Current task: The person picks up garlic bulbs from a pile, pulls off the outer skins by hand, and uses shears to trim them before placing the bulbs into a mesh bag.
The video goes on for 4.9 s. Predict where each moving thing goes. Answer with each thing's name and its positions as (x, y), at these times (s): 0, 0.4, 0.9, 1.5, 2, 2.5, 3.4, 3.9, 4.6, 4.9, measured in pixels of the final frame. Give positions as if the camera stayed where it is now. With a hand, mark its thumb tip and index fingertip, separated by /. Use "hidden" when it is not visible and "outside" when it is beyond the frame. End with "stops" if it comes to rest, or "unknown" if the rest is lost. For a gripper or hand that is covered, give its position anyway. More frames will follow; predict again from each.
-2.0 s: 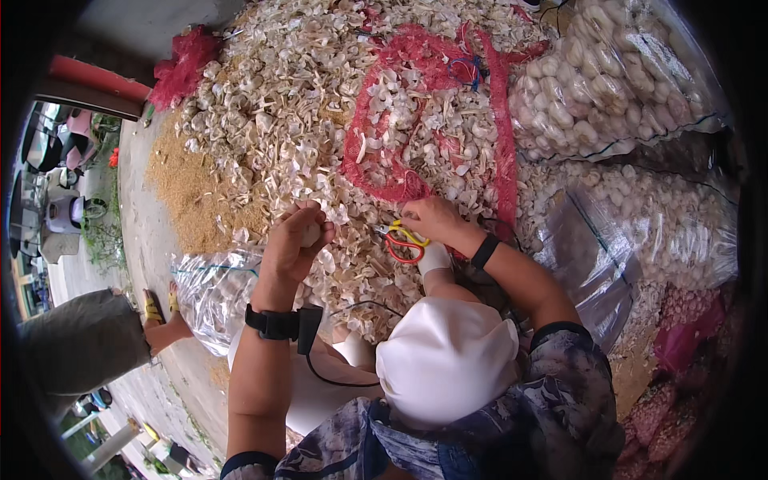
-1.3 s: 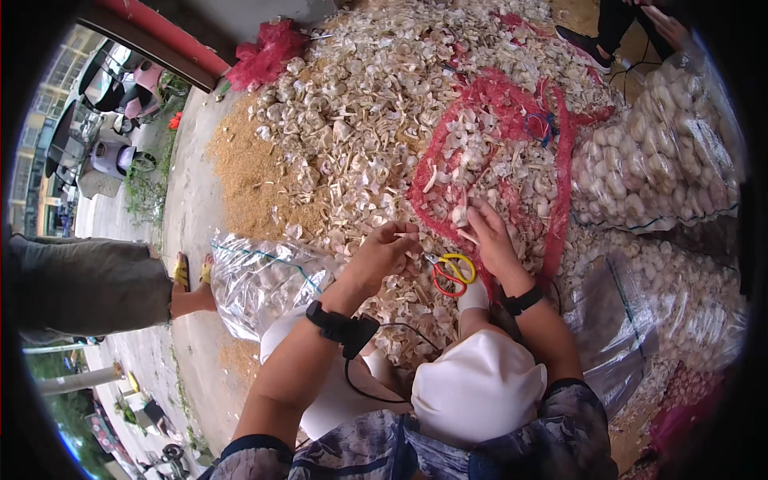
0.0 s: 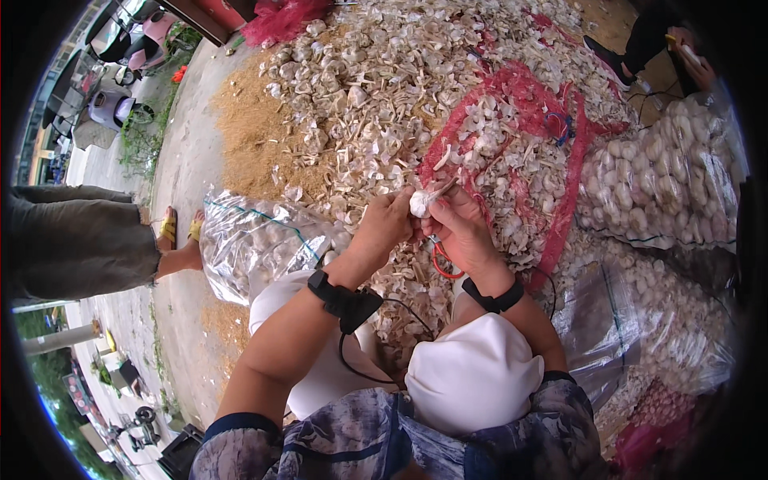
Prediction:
white garlic bulb: (422, 203) (427, 207) (428, 203) (444, 213) (430, 205) (440, 211) (440, 212) (446, 208) (455, 202) (465, 194)
left hand: (412, 189)/(421, 209) (416, 181)/(421, 199) (417, 191)/(420, 208) (438, 204)/(440, 223) (412, 190)/(433, 203) (438, 202)/(418, 215) (425, 193)/(416, 214) (456, 216)/(432, 209) (449, 194)/(440, 204) (448, 210)/(438, 203)
right hand: (439, 204)/(431, 192) (438, 208)/(436, 204) (436, 205)/(428, 190) (448, 196)/(442, 207) (425, 217)/(425, 197) (448, 198)/(453, 215) (456, 195)/(443, 214) (451, 197)/(440, 215) (470, 185)/(458, 187) (479, 179)/(463, 191)

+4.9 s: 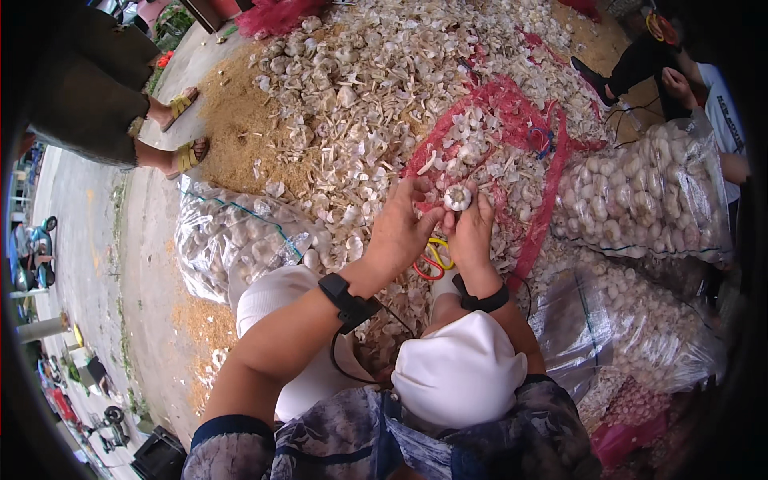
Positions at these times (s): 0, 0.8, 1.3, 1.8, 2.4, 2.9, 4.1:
white garlic bulb: hidden hidden hidden (378, 206) (377, 221) (374, 222) hidden
white garlic bulb: (457, 198) (443, 202) (436, 200) (378, 176) hidden hidden hidden
white garlic bulb: hidden hidden hidden (528, 213) (540, 203) (507, 203) (303, 372)
left hand: (441, 211)/(431, 205) (441, 201)/(416, 211) (423, 184)/(422, 203) (371, 152)/(392, 170) (392, 185)/(398, 186) (391, 185)/(399, 184) (264, 196)/(289, 186)
right hand: (471, 185)/(456, 195) (457, 188)/(441, 209) (441, 192)/(437, 202) (425, 241)/(429, 235) (526, 201)/(536, 193) (500, 209)/(507, 196) (376, 201)/(375, 207)

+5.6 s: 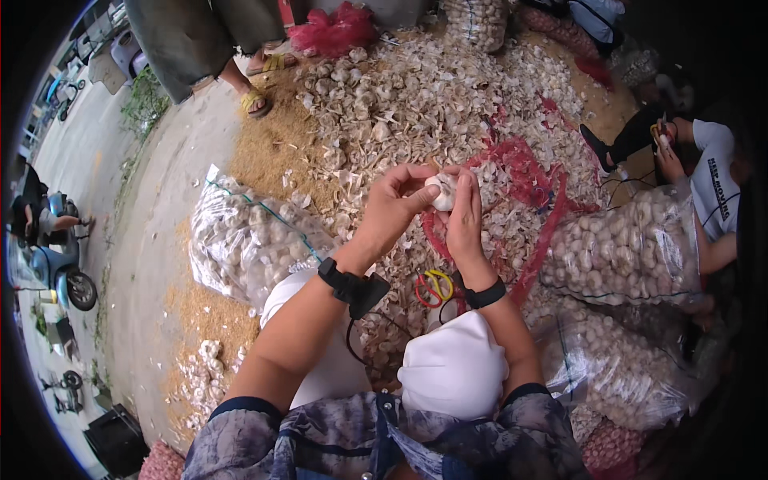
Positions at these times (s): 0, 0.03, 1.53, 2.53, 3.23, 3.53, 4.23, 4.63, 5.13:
white garlic bulb: (442, 192) (445, 191) (480, 198) (460, 201) (466, 194) (474, 195) (498, 203) (513, 214) (504, 212)
left hand: (433, 185)/(436, 175) (435, 188)/(437, 177) (448, 199)/(443, 201) (424, 175)/(442, 204) (411, 176)/(418, 191) (430, 184)/(438, 196) (452, 205)/(446, 205) (413, 183)/(422, 192) (417, 197)/(419, 198)
right hand: (470, 173)/(443, 169) (471, 173)/(444, 172) (467, 188)/(449, 192) (459, 190)/(458, 196) (462, 187)/(437, 178) (463, 190)/(428, 187) (457, 189)/(424, 215) (447, 195)/(442, 201) (425, 288)/(426, 267)

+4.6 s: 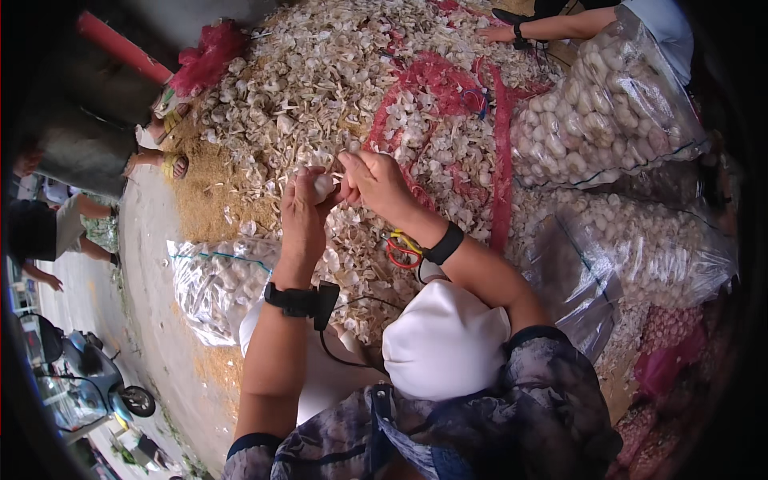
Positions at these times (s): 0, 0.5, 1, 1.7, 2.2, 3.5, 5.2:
red and yellow shears: (401, 248) (398, 246) (394, 215) (368, 220) (388, 238) (405, 247) (405, 247)
white garlic bulb: (324, 185) (328, 193) (315, 193) (324, 198) (328, 206) (343, 236) hidden
white garlic bulb: hidden hidden hidden hidden hidden (424, 175) (354, 190)
left hand: (303, 170)/(322, 171) (318, 180)/(327, 177) (292, 175)/(319, 189) (304, 173)/(333, 205) (317, 184)/(335, 191) (348, 203)/(357, 203) (365, 188)/(367, 194)
right hand: (348, 159)/(348, 168) (405, 248)/(396, 227) (383, 245)/(380, 198) (353, 241)/(360, 209) (389, 244)/(392, 229) (441, 171)/(425, 168) (371, 179)/(374, 180)

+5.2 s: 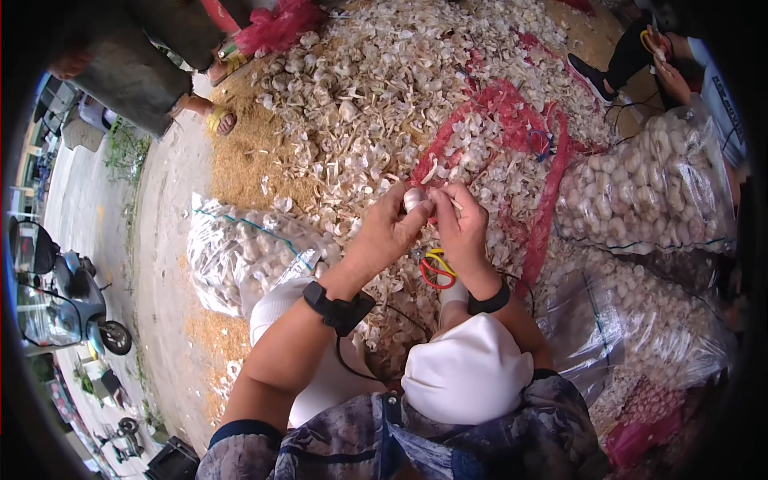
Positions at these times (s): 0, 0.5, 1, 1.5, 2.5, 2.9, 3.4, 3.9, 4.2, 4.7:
white garlic bulb: (415, 200) (406, 202) (405, 212) (402, 210) hidden hidden hidden hidden hidden hidden
white garlic bulb: hidden (454, 214) (453, 216) (463, 210) (436, 220) (419, 200) (444, 202) (428, 202) (437, 201) (435, 198)
left hand: (430, 202)/(425, 208) (390, 175)/(423, 205) (387, 172)/(421, 216) (397, 176)/(418, 218) (321, 283)/(322, 288) (287, 234)/(288, 233) (459, 212)/(453, 207) (431, 190)/(441, 196) (433, 188)/(442, 187) (430, 199)/(426, 193)
right hand: (436, 194)/(437, 196) (456, 184)/(447, 177) (442, 195)/(441, 205) (443, 194)/(438, 190) (434, 210)/(420, 204) (433, 201)/(412, 196) (453, 199)/(440, 191) (434, 209)/(433, 178) (446, 206)/(444, 174) (438, 205)/(433, 179)

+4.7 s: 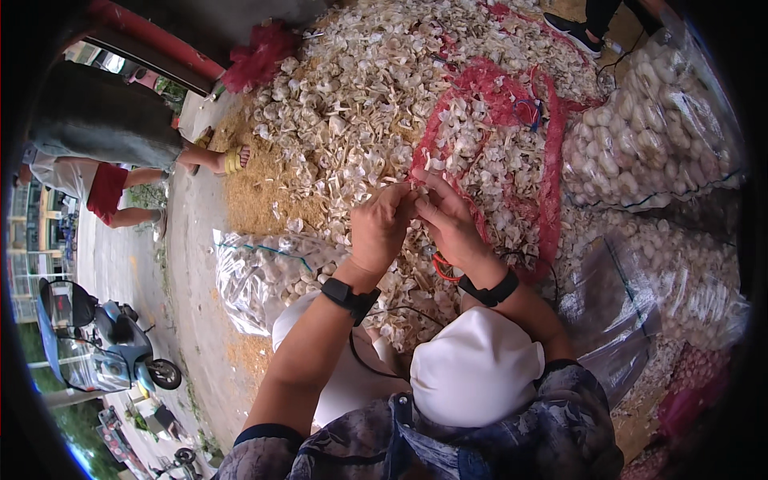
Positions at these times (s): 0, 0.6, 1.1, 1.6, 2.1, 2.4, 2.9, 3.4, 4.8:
red and yellow shears: (444, 264) (444, 264) (444, 264) (444, 264) (444, 264) (444, 264) (442, 262) (449, 234) (475, 264)
white garlic bulb: (418, 194) (424, 192) (427, 207) (418, 205) (405, 207) (400, 207) (386, 207) (376, 190) (388, 225)
left hand: (412, 197)/(407, 191) (423, 198)/(425, 185) (421, 199)/(432, 197) (401, 188)/(422, 202) (390, 187)/(413, 207) (387, 186)/(407, 208) (382, 195)/(393, 200) (388, 189)/(384, 190) (393, 208)/(399, 211)
right hand: (421, 201)/(414, 175) (438, 188)/(427, 178) (450, 183)/(438, 191) (419, 201)/(426, 198) (442, 186)/(443, 196) (450, 183)/(449, 175) (448, 257)/(443, 237) (435, 243)/(435, 224) (530, 221)/(533, 215)

